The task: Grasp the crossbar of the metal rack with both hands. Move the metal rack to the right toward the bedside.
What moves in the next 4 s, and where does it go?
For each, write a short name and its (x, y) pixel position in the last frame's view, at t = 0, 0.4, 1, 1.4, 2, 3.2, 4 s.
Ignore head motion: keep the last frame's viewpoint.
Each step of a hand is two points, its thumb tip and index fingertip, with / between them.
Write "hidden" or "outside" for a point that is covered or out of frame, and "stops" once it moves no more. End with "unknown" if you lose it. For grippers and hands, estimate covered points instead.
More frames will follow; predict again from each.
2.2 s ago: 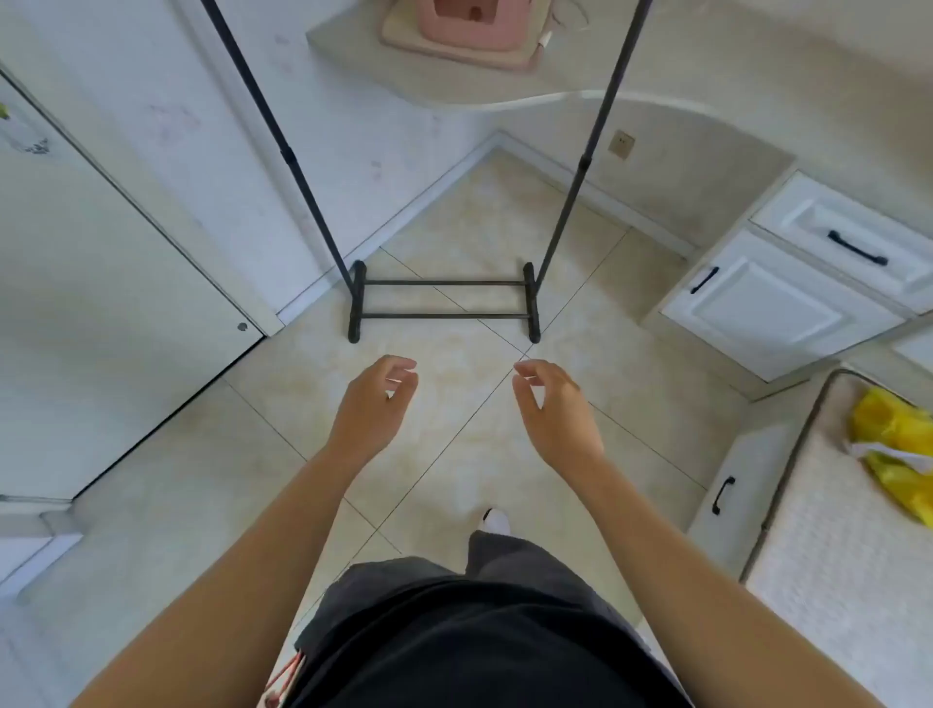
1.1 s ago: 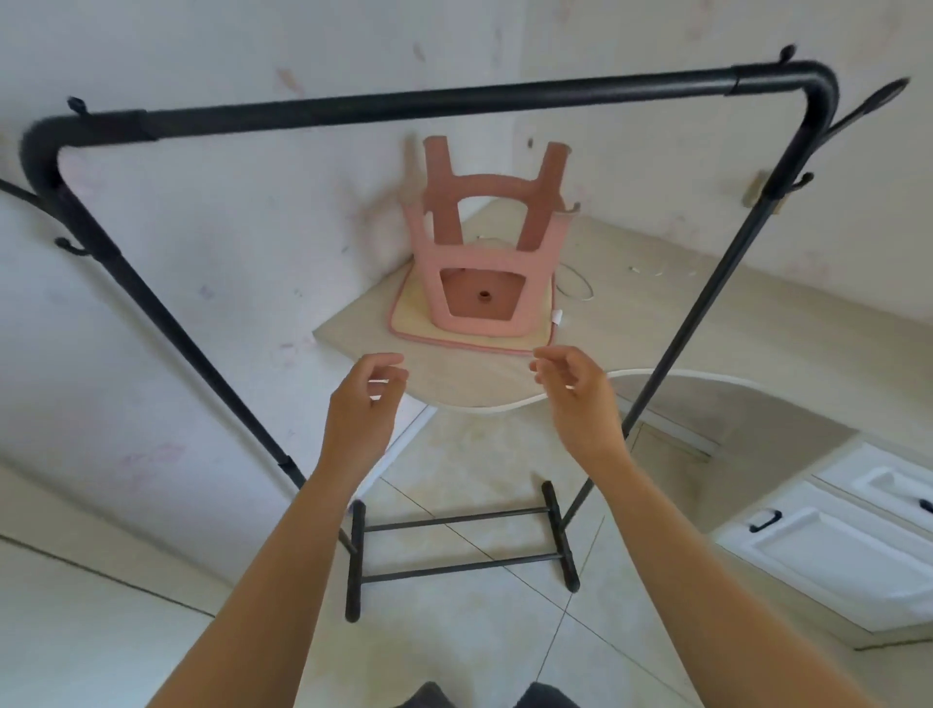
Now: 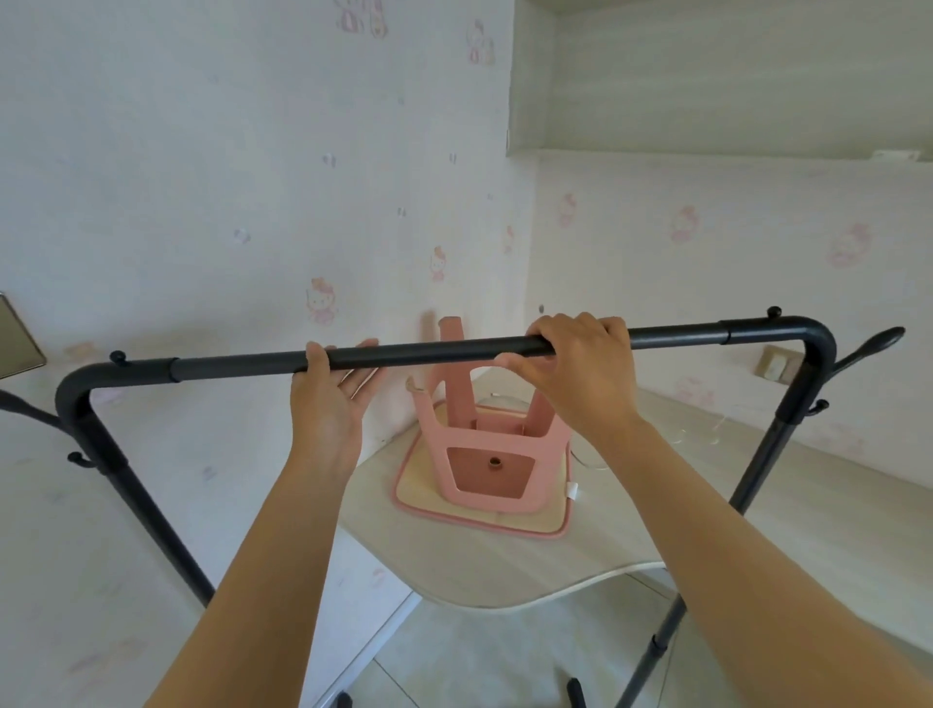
black metal clothes rack: (449, 350) (463, 355) (524, 363) (574, 376) (682, 420) outside hidden
left hand: (316, 342)/(337, 351) (324, 342)/(346, 348) (389, 341)/(409, 345) (441, 341)/(462, 342) (521, 366)/(548, 380) outside outside
right hand: (497, 350)/(536, 350) (546, 352)/(561, 365) (635, 364)/(634, 382) (706, 398)/(704, 409) (853, 459)/(856, 473) outside unknown

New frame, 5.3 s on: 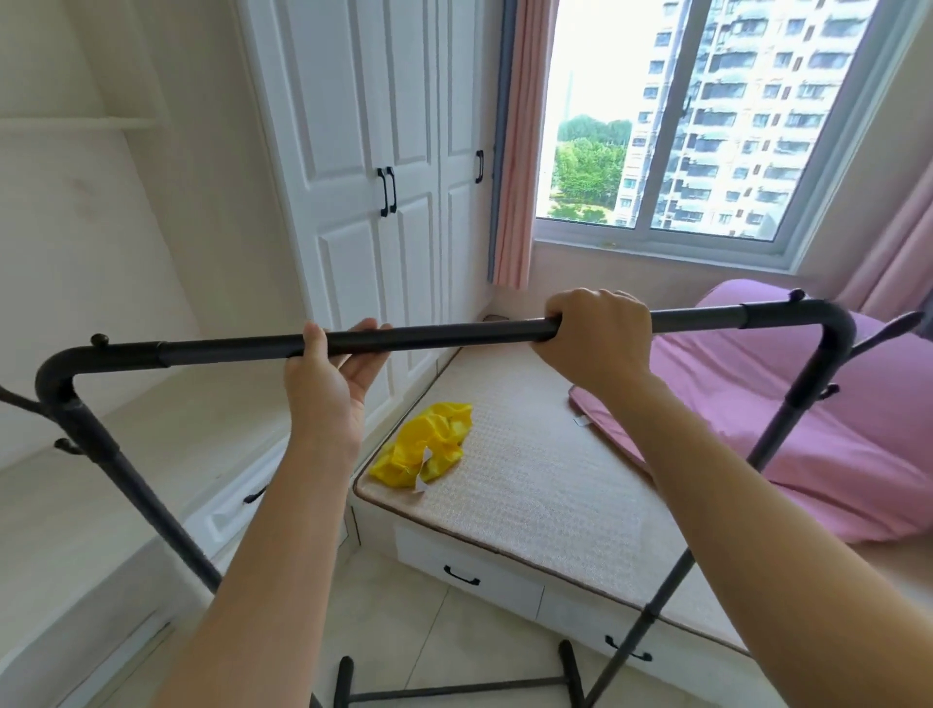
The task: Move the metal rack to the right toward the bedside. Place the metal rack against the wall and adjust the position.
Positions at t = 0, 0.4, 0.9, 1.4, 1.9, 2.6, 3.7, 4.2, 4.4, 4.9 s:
black metal clothes rack: (455, 334) (530, 337) (645, 351) (824, 380) outside outside outside hidden hidden hidden
left hand: (315, 322)/(331, 324) (397, 312)/(410, 317) (506, 313)/(520, 320) (655, 325)/(673, 337) (858, 350)/(886, 367) outside outside outside outside outside
right hand: (550, 326)/(568, 342) (633, 344)/(648, 356) (757, 363)/(772, 385) outside outside outside unknown

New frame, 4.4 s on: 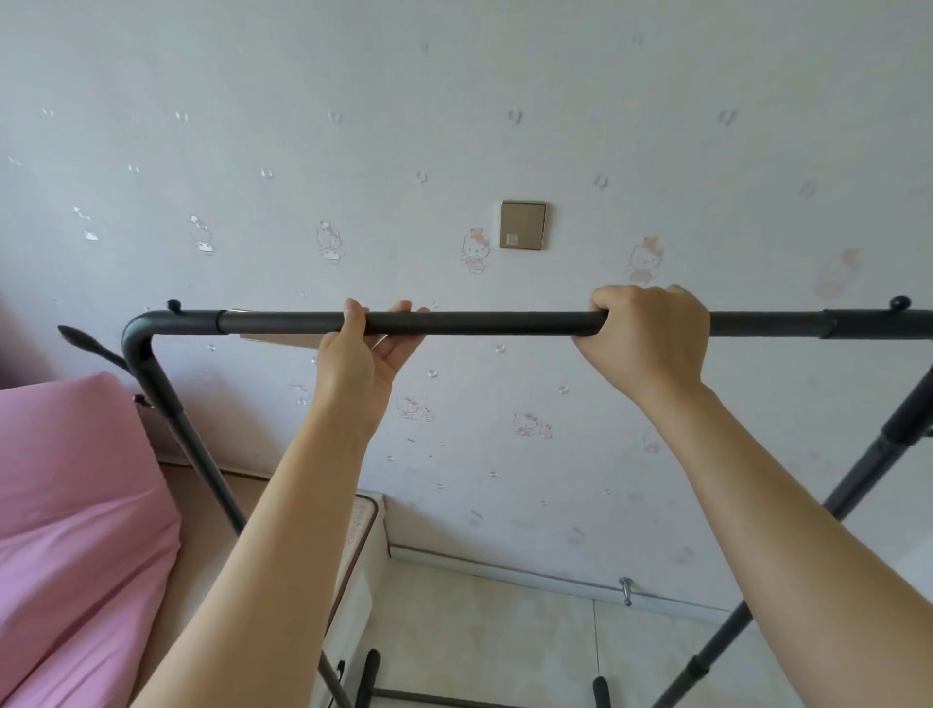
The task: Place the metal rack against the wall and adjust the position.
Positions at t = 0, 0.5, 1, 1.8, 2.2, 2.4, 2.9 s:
black metal clothes rack: (518, 323) (539, 288) (521, 264) (494, 244) (499, 239) stops
left hand: (357, 300)/(373, 308) (400, 263)/(413, 272) (405, 243)/(415, 251) (400, 229)/(408, 236) (408, 225)/(417, 232) stops
right hand: (608, 331)/(617, 340) (611, 297)/(619, 305) (590, 274)/(595, 279) (562, 245)/(565, 253) (564, 241)/(563, 243) (563, 239)/(565, 246) (563, 233)/(564, 238)

